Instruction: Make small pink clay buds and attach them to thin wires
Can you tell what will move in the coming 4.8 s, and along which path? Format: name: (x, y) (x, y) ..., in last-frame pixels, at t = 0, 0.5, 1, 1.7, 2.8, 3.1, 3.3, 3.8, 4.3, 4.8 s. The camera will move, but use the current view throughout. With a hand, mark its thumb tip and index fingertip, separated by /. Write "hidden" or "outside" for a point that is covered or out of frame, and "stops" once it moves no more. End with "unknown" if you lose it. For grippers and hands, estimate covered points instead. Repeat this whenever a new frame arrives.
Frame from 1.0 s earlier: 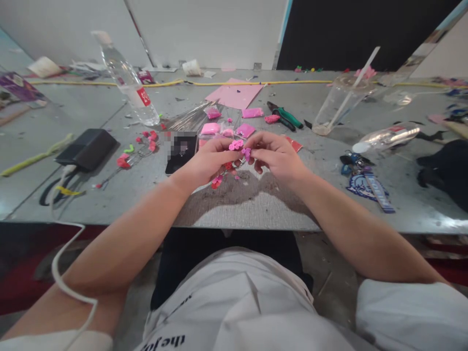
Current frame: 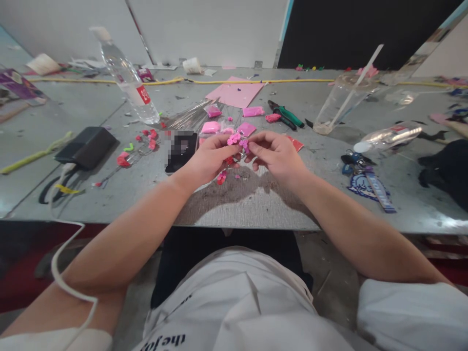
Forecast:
wire sprig with pink and red clay buds: (234, 153) (234, 153) (234, 153) (243, 154) (251, 148) (252, 150) (252, 150) (253, 155) (265, 170) (264, 171)
left hand: (247, 148)/(244, 149) (248, 150)/(243, 150) (247, 149)/(243, 148) (240, 143)/(241, 145) (237, 138)/(238, 147) (240, 141)/(237, 149) (240, 142)/(237, 148) (243, 150)/(238, 155) (239, 185)/(242, 179) (216, 141)/(218, 141)
right hand: (241, 145)/(246, 146) (242, 149)/(244, 149) (242, 150)/(241, 154) (250, 141)/(251, 142) (263, 131)/(266, 128) (261, 132)/(264, 129) (261, 134)/(267, 134) (260, 135)/(264, 131) (259, 152)/(261, 147) (254, 154)/(259, 149)

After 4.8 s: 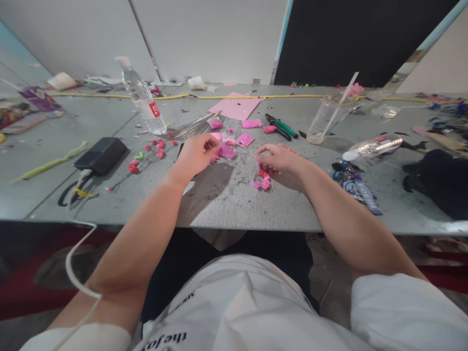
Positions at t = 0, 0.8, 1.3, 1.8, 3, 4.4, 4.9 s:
magenta clay packet: (226, 151) (225, 150) (228, 150) hidden (235, 169) stops
small clear plastic bag: hidden hidden hidden hidden (226, 141) (218, 125) (240, 145)
small magenta clay lump: hidden hidden hidden hidden (272, 133) (292, 131) hidden
left hand: (219, 150)/(220, 150) (218, 159)/(219, 154) (228, 156)/(222, 158) (240, 150)/(245, 152) (219, 151)/(224, 148) (219, 136)/(223, 137) (240, 150)/(243, 145)
right hand: (253, 162)/(257, 157) (256, 159)/(261, 158) (254, 159)/(258, 162) (250, 154)/(244, 156) (267, 136)/(269, 128) (289, 117)/(289, 125) (243, 154)/(245, 162)

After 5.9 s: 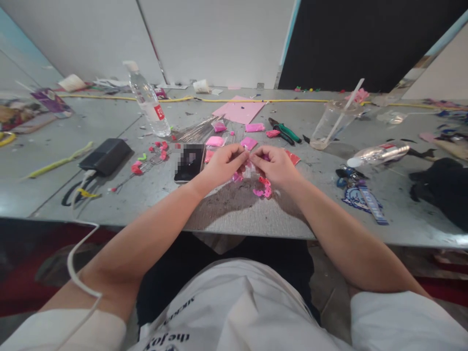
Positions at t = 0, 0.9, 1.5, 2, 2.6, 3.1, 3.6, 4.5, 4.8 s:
small clear plastic bag: (247, 164) (247, 161) (247, 156) (246, 154) (247, 150) (247, 149) (246, 149) (243, 157) (241, 167)
small magenta clay lump: hidden (253, 147) hidden hidden (247, 151) (248, 150) (246, 150) (243, 158) (241, 173)
left hand: (249, 154)/(243, 164) (245, 160)/(237, 167) (245, 159)/(238, 167) (243, 154)/(239, 162) (248, 148)/(245, 149) (247, 153)/(244, 146) (249, 158)/(244, 150) (249, 153)/(246, 156) (249, 152)/(248, 154)
right hand: (246, 157)/(252, 164) (247, 153)/(253, 146) (248, 161)/(241, 161) (245, 158)/(241, 160) (248, 151)/(254, 155) (247, 153)/(255, 157) (245, 158)/(255, 157) (247, 158)/(245, 157) (244, 163)/(243, 165)

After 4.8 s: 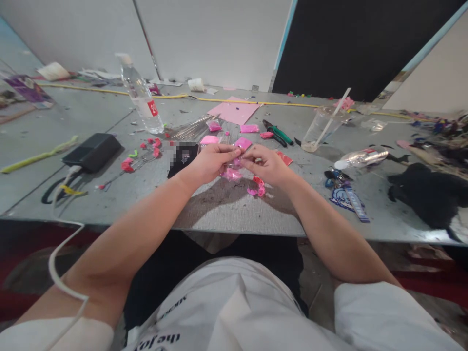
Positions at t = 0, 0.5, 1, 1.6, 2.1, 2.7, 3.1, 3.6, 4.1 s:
small clear plastic bag: (235, 167) (233, 166) (237, 164) (241, 164) (241, 164) (241, 160) (239, 158) (238, 159) (239, 165)
left hand: (244, 152)/(243, 154) (245, 151)/(243, 155) (244, 152)/(238, 155) (246, 154)/(241, 155) (240, 151)/(236, 154) (242, 153)/(238, 156) (239, 150)/(236, 151) (236, 149)/(233, 153) (242, 159)/(237, 159)
right hand: (239, 163)/(238, 164) (240, 163)/(238, 164) (245, 155)/(247, 154) (244, 154)/(247, 158) (240, 153)/(247, 158) (247, 153)/(250, 156) (243, 150)/(248, 157) (246, 152)/(249, 157) (243, 158)/(246, 159)

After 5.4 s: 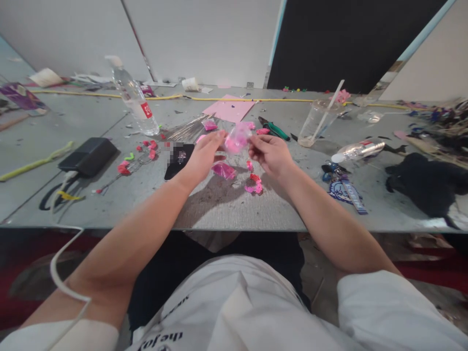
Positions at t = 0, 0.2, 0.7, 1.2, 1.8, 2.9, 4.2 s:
magenta clay packet: (224, 171) (224, 171) (227, 163) (228, 161) (227, 160) (229, 161) (231, 162)
small clear plastic bag: (238, 137) (247, 116) (245, 128) stops
small magenta clay lump: (234, 144) (248, 114) (244, 128) stops
left hand: (225, 132)/(229, 141) (226, 140)/(226, 143) (235, 163)/(233, 160) (238, 171)/(239, 161) (235, 168)/(232, 163) (234, 172)/(236, 155) (230, 169)/(236, 160)
right hand: (247, 135)/(250, 144) (254, 135)/(253, 140) (244, 150)/(246, 151) (236, 163)/(234, 167) (232, 161)/(227, 162) (231, 168)/(231, 178) (240, 160)/(242, 165)

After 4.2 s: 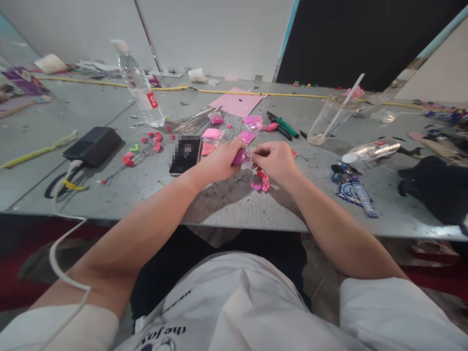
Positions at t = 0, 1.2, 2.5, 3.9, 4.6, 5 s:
magenta clay packet: (241, 157) (237, 151) (240, 145) (239, 143) (238, 147) (238, 147)
left hand: (237, 165)/(243, 156) (238, 160)/(237, 156) (249, 158)/(235, 154) (245, 153)/(240, 148) (239, 146)/(240, 140) (239, 140)/(240, 141)
right hand: (248, 156)/(249, 161) (235, 164)/(234, 156) (247, 148)/(249, 153) (239, 156)/(246, 150) (243, 155)/(239, 155) (240, 159)/(239, 148)

